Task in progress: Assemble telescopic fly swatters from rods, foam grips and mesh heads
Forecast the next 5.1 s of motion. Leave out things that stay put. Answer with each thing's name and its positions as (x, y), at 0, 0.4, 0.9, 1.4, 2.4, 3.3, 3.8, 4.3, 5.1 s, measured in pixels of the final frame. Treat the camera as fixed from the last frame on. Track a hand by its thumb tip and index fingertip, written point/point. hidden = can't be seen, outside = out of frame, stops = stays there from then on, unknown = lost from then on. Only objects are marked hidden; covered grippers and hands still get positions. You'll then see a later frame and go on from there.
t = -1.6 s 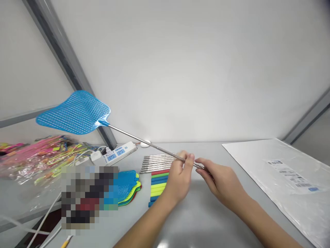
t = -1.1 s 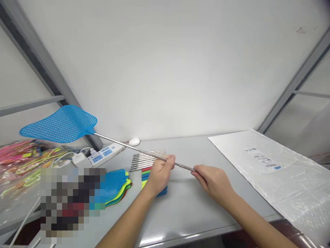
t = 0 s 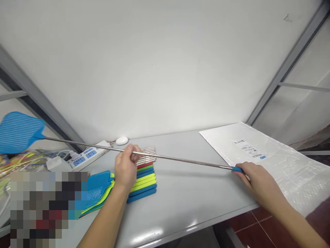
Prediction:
blue telescopic fly swatter: (134, 152) (129, 154) (115, 154) (114, 156) (118, 156) (126, 153) (131, 154) (152, 156) (156, 163)
left hand: (135, 145)/(132, 162) (120, 143)/(127, 156) (128, 148)/(135, 162) (134, 150)/(140, 165) (154, 153)/(149, 167) (145, 149)/(145, 164) (126, 147)/(131, 161) (119, 147)/(131, 156) (113, 156)/(123, 153)
right hand: (235, 172)/(237, 173) (227, 173)/(226, 167) (217, 168)/(216, 170) (216, 168)/(215, 168) (213, 170)/(212, 172) (213, 169)/(212, 170) (214, 169)/(212, 170) (214, 169)/(213, 170) (210, 172)/(209, 174)

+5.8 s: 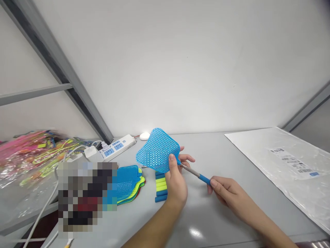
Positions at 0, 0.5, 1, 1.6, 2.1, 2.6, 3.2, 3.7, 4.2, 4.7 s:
blue telescopic fly swatter: (188, 169) (200, 177) (223, 158) (217, 155) (217, 163) stops
steel telescopic rod: (172, 148) (172, 148) (172, 148) (172, 148) (172, 148) (172, 148) (156, 157) (155, 155) (177, 140) (216, 156)
blue foam grip: (161, 198) (161, 198) (161, 198) (161, 198) (161, 198) (165, 202) (170, 206) (170, 206) (169, 210) (184, 215)
left hand: (171, 155)/(181, 150) (190, 158)/(201, 158) (208, 174)/(215, 174) (214, 188)/(212, 190) (190, 171)/(186, 174) (194, 209)/(187, 210) (160, 216)/(157, 207) (162, 221)/(158, 214) (162, 219)/(155, 219) (172, 221)/(172, 217)
right hand: (211, 182)/(213, 198) (210, 194)/(206, 192) (227, 162)/(229, 167) (211, 152)/(218, 153) (174, 142)/(173, 142) (174, 145)/(174, 147) (173, 147)/(175, 148) (176, 142)/(177, 144) (195, 128)/(192, 136) (217, 126)/(218, 131)

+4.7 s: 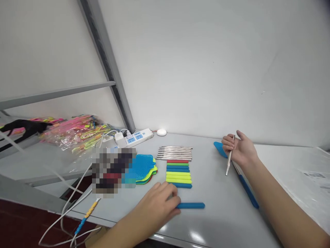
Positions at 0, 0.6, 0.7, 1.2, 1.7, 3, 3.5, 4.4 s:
steel telescopic rod: (230, 156) (245, 145) (240, 144) (227, 145) (219, 140) (212, 155) (213, 158) (225, 139)
blue foam grip: (190, 205) (228, 160) (215, 166) (208, 170) (201, 164) (186, 156) (189, 158) (215, 155)
left hand: (177, 209)/(177, 206) (204, 153)/(205, 156) (197, 150)/(199, 156) (209, 158)/(215, 181) (209, 156)/(208, 173) (162, 135)/(168, 141) (165, 136)/(173, 142) (198, 140)/(196, 144)
right hand: (236, 132)/(236, 137) (226, 146)/(225, 155) (223, 150)/(222, 159) (217, 161)/(210, 150) (218, 161)/(217, 150) (216, 147)/(202, 158) (213, 150)/(199, 162) (228, 138)/(216, 146)

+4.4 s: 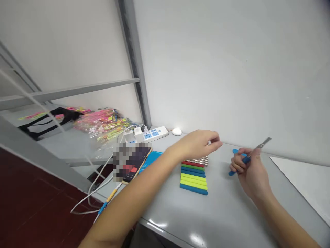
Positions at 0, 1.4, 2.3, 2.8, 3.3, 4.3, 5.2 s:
steel telescopic rod: (258, 148) (244, 165) (238, 169) (236, 171) (227, 167) (207, 160) (200, 156)
blue foam grip: (241, 164) hidden (279, 152) (280, 155) (268, 166) (220, 170) (220, 173)
blue mesh swatter head: (151, 160) (210, 193) (203, 194) (198, 190) (190, 169) (176, 143) (170, 136)
left hand: (223, 145)/(219, 149) (227, 174)/(221, 170) (221, 176)/(218, 169) (217, 174)/(212, 161) (179, 136)/(183, 137) (191, 144)/(189, 157) (185, 138)/(190, 148)
right hand: (257, 148)/(240, 155) (250, 153)/(250, 165) (249, 156)/(254, 167) (244, 157)/(250, 169) (230, 155)/(247, 176) (214, 167)/(210, 167) (211, 171)/(215, 181)

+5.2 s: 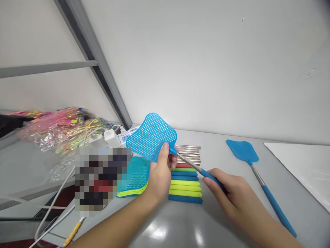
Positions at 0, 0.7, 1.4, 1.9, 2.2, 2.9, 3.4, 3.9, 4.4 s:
steel telescopic rod: (189, 163) (184, 164) (190, 161) (201, 170) (200, 174) (181, 159) (177, 153) (183, 150) (163, 141)
blue foam grip: (217, 183) (203, 183) (212, 181) (215, 187) (225, 218) (225, 192) (229, 186) (254, 171) hidden
blue mesh swatter head: (153, 137) (157, 135) (158, 131) (173, 137) (176, 137) (123, 112) (109, 111) (90, 123) (40, 109)
left hand: (167, 142)/(176, 153) (167, 142)/(178, 147) (178, 145)/(184, 148) (196, 157)/(201, 160) (199, 160)/(207, 169) (149, 126)/(159, 134) (183, 150)/(199, 161) (176, 142)/(188, 148) (164, 137)/(178, 143)
right hand: (205, 182)/(211, 193) (197, 184)/(202, 197) (204, 178)/(201, 184) (202, 179)/(202, 187) (202, 179)/(209, 198) (207, 185)/(226, 200) (212, 180)/(228, 193) (239, 171)/(239, 179) (230, 163)/(234, 174)

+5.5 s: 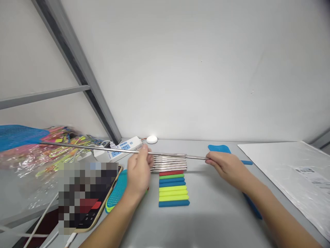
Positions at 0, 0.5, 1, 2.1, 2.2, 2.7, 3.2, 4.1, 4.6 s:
steel telescopic rod: (134, 152) (124, 147) (124, 152) (118, 160) (128, 170) (141, 153) (176, 152) (178, 164) (173, 175)
blue foam grip: (245, 163) (246, 161) hidden (210, 166) (205, 171) (227, 155) (254, 149) (218, 164) (194, 182)
blue mesh swatter head: (18, 136) (22, 122) hidden hidden hidden (42, 146) (82, 156) (118, 165) (129, 164)
left hand: (149, 144)/(147, 163) (118, 138)/(128, 154) (146, 144)/(148, 162) (161, 153)/(165, 167) (172, 160)/(176, 174) (137, 144)/(145, 158) (102, 148)/(118, 149) (138, 157)/(153, 160) (153, 164)/(172, 171)
right hand: (207, 159)/(211, 167) (210, 159)/(215, 166) (202, 164)/(212, 170) (202, 167)/(216, 172) (198, 170)/(210, 176) (220, 152)/(233, 162) (245, 145)/(255, 152) (207, 156)/(223, 169) (189, 184)/(199, 189)

